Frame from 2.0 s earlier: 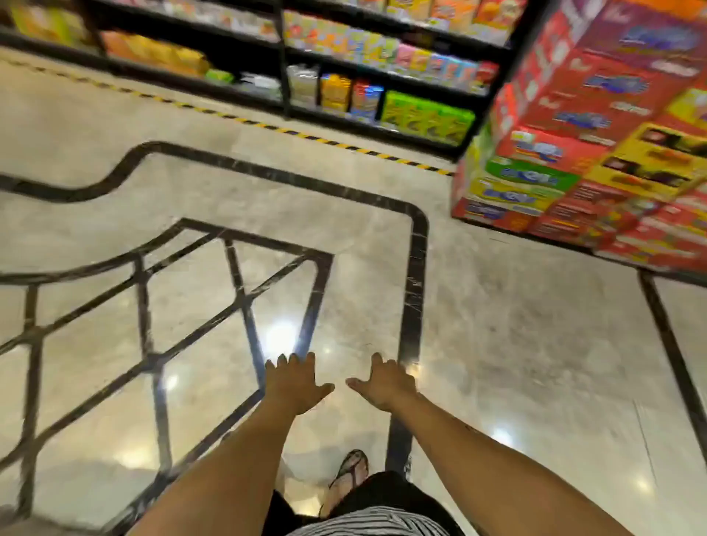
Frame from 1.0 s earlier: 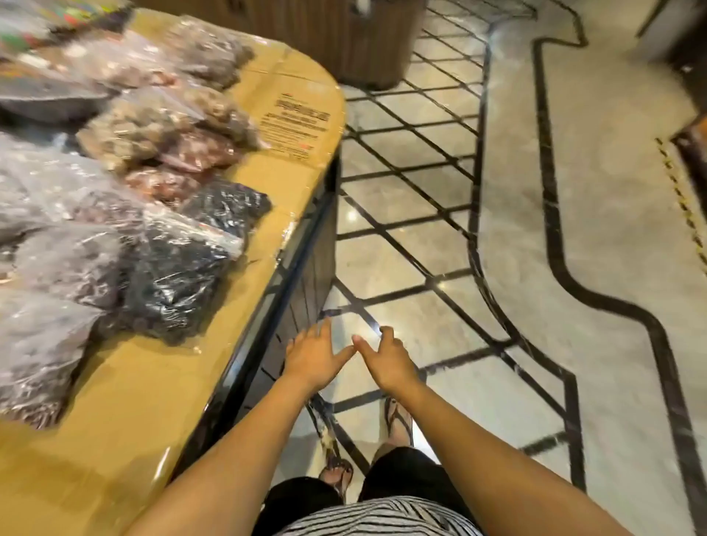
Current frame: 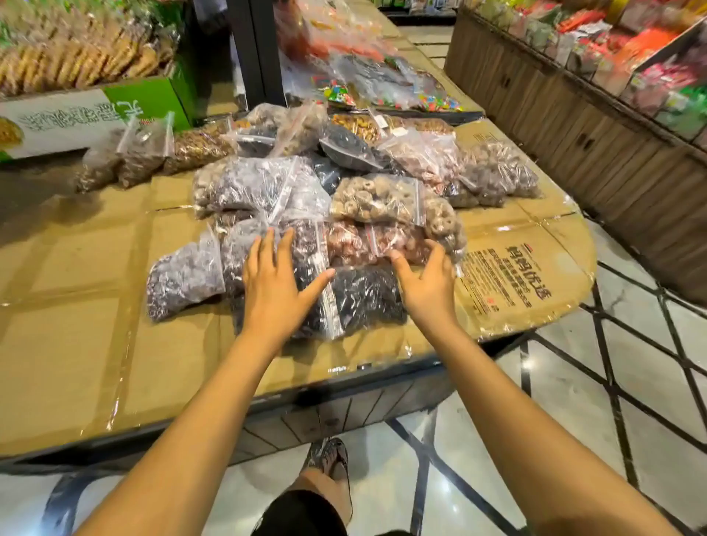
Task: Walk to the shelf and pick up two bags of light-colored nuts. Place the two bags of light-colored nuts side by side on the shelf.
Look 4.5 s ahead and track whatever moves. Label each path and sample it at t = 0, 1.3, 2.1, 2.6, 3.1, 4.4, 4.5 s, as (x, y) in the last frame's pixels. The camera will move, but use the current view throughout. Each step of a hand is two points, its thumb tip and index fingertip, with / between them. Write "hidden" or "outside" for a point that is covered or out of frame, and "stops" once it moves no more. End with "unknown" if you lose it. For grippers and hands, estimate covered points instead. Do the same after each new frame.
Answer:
bag of light-colored nuts: (376, 199) (384, 219) (378, 233) (251, 172) (129, 168) (25, 224) (29, 222)
bag of light-colored nuts: (444, 224) (482, 225) (508, 232) (375, 187) (286, 210) (40, 307) (37, 306)
left hand: (330, 269)/(287, 228) (421, 209)/(362, 195) (407, 216)/(351, 210) (267, 164)/(237, 150) (134, 160)/(114, 151) (16, 212)/(40, 206) (17, 208)/(49, 204)
right hand: (395, 251)/(428, 240) (487, 212)/(473, 225) (518, 223)/(507, 230) (392, 182)/(380, 179) (279, 191)/(331, 220) (31, 309)/(56, 301) (25, 298)/(61, 299)

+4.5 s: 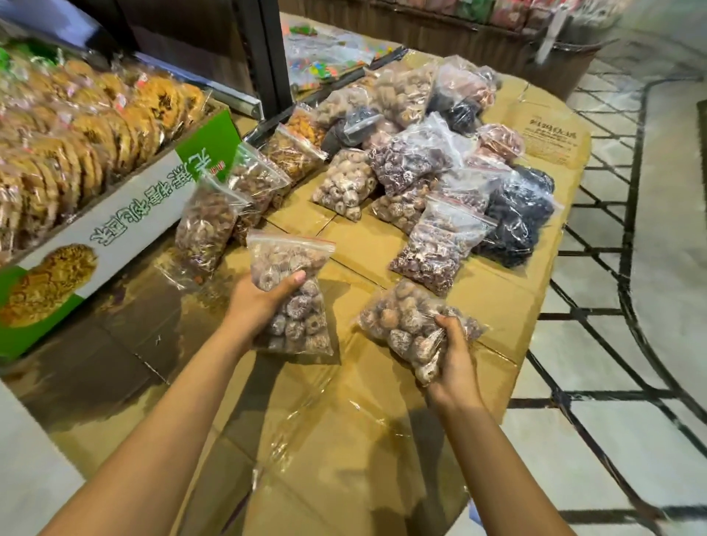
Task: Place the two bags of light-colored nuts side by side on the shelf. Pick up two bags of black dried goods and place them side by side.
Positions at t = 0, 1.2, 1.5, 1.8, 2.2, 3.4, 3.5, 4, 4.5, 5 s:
bag of light-colored nuts: (291, 294) (329, 200) (327, 202) (327, 204) (321, 201) stops
bag of light-colored nuts: (414, 325) (330, 283) (372, 216) (372, 223) stops
left hand: (303, 274)/(287, 268) (331, 178)/(314, 177) (331, 174)/(316, 181) (333, 178)/(315, 179) (303, 248)/(286, 219) (512, 423)/(467, 363) (511, 378)/(461, 331) (509, 200)/(456, 175) (467, 145)/(393, 130) (465, 144)/(395, 133)
right hand: (428, 313)/(417, 310) (325, 267)/(339, 273) (356, 193)/(380, 214) (362, 204)/(383, 230) (338, 281)/(390, 283) (567, 438)/(585, 415) (572, 386)/(577, 365) (544, 197)/(549, 189) (485, 112)/(480, 97) (443, 95)/(433, 96)

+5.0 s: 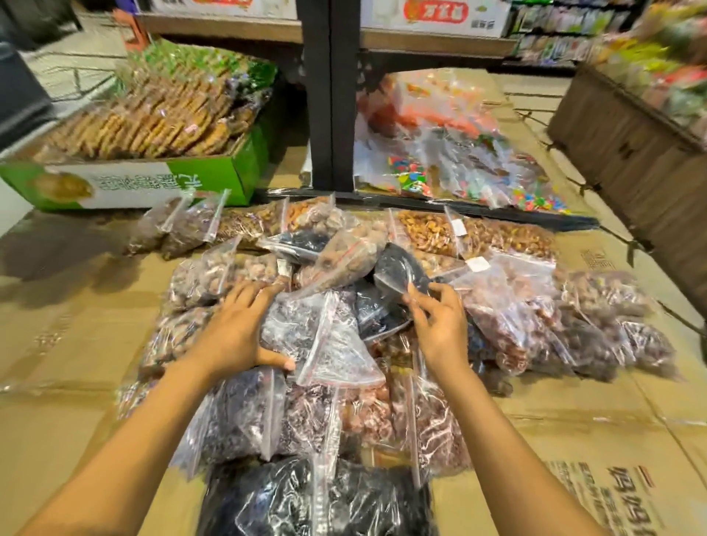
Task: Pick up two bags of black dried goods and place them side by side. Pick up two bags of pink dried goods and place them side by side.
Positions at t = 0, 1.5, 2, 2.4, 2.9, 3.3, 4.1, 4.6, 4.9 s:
bag of black dried goods: (400, 274) (159, 326) (133, 424) outside (183, 522) (145, 532) stops
bag of black dried goods: (296, 244) (273, 236) (298, 381) outside outside outside outside (474, 530) (440, 519)
left hand: (298, 368)/(279, 284) (114, 317)/(170, 306) (52, 451)/(155, 391) outside/(163, 492) outside/(170, 480) outside outside outside/(389, 523) outside/(399, 508)
right hand: (408, 299)/(406, 290) (278, 233)/(290, 247) (327, 344)/(317, 400) outside outside outside outside outside/(486, 474) outside/(452, 460)

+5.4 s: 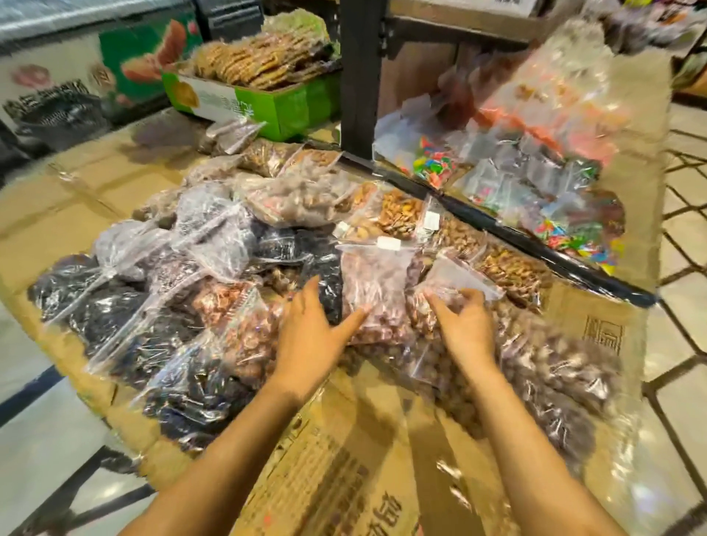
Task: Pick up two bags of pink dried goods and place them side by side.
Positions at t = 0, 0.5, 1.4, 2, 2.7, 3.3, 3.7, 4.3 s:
bag of pink dried goods with white label: (376, 290) (377, 286) (334, 338) (314, 389) (295, 379) stops
bag of pink dried goods: (447, 296) (452, 294) (443, 298) (444, 300) (363, 414) (368, 436) (377, 441) (366, 436)
left hand: (366, 305)/(317, 276) (394, 288)/(349, 306) (361, 350)/(311, 351) (326, 415)/(293, 426) (347, 433)/(341, 445) (369, 443)/(331, 447) (377, 461)/(350, 477) (330, 269)/(297, 270)
right hand: (428, 291)/(460, 295) (425, 284)/(488, 303) (431, 302)/(477, 292) (451, 298)/(475, 288) (388, 450)/(377, 393) (440, 421)/(447, 327) (443, 401)/(455, 334) (367, 287)/(400, 239)

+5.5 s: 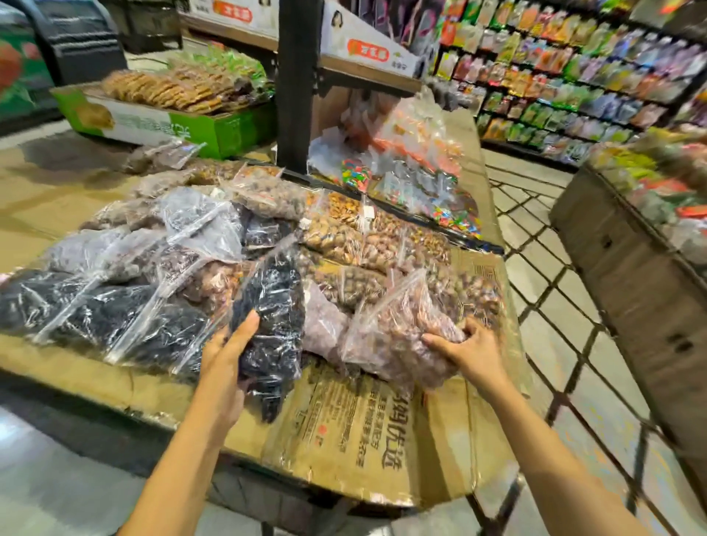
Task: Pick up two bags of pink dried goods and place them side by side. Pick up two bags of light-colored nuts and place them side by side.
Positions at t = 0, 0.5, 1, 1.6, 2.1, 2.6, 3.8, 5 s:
bag of black dried goods: (271, 326) (287, 330) (338, 338) (318, 364) (272, 366) (290, 370) (297, 385) (297, 385)
bag of pink dried goods: (409, 332) (425, 345) (426, 350) (431, 358) (435, 365) stops
bag of light-colored nuts: (268, 195) (268, 195) (268, 195) (268, 195) (268, 195) (268, 195) (268, 195) (293, 200)
bag of light-colored nuts: hidden hidden hidden hidden hidden hidden (212, 148) (265, 173)
left hand: (261, 317)/(263, 313) (289, 323)/(287, 310) (344, 330)/(311, 310) (335, 365)/(307, 351) (276, 379)/(259, 360) (188, 352)/(207, 341) (153, 207)/(155, 195) (267, 185)/(252, 180)
right hand: (421, 339)/(458, 340) (421, 370)/(437, 339) (420, 376)/(448, 340) (435, 386)/(446, 357) (293, 358)/(307, 350) (270, 404)/(296, 347) (235, 230)/(274, 227) (287, 194)/(286, 205)

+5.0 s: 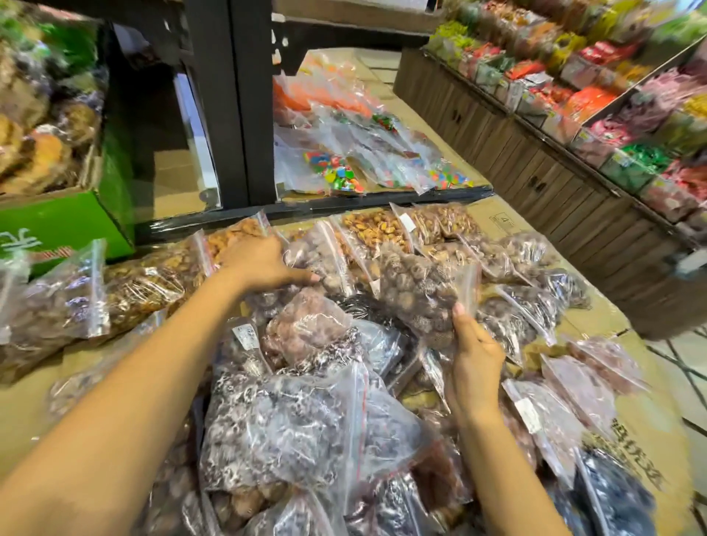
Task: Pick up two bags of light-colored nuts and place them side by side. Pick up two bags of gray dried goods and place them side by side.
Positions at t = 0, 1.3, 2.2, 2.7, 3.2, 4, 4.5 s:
bag of light-colored nuts: (425, 293) outside outside outside outside outside outside
bag of light-colored nuts: (309, 260) outside (23, 448) outside stops
bag of gray dried goods: (282, 431) (282, 431) (282, 431) (282, 431) (282, 431) (315, 407) (278, 424)
left hand: (322, 276)/(276, 275) outside outside/(38, 399) outside outside (345, 453)/(298, 356) (315, 443)/(256, 405)
right hand: (460, 304)/(439, 311) outside outside outside outside (379, 431)/(410, 435) (406, 406)/(408, 416)

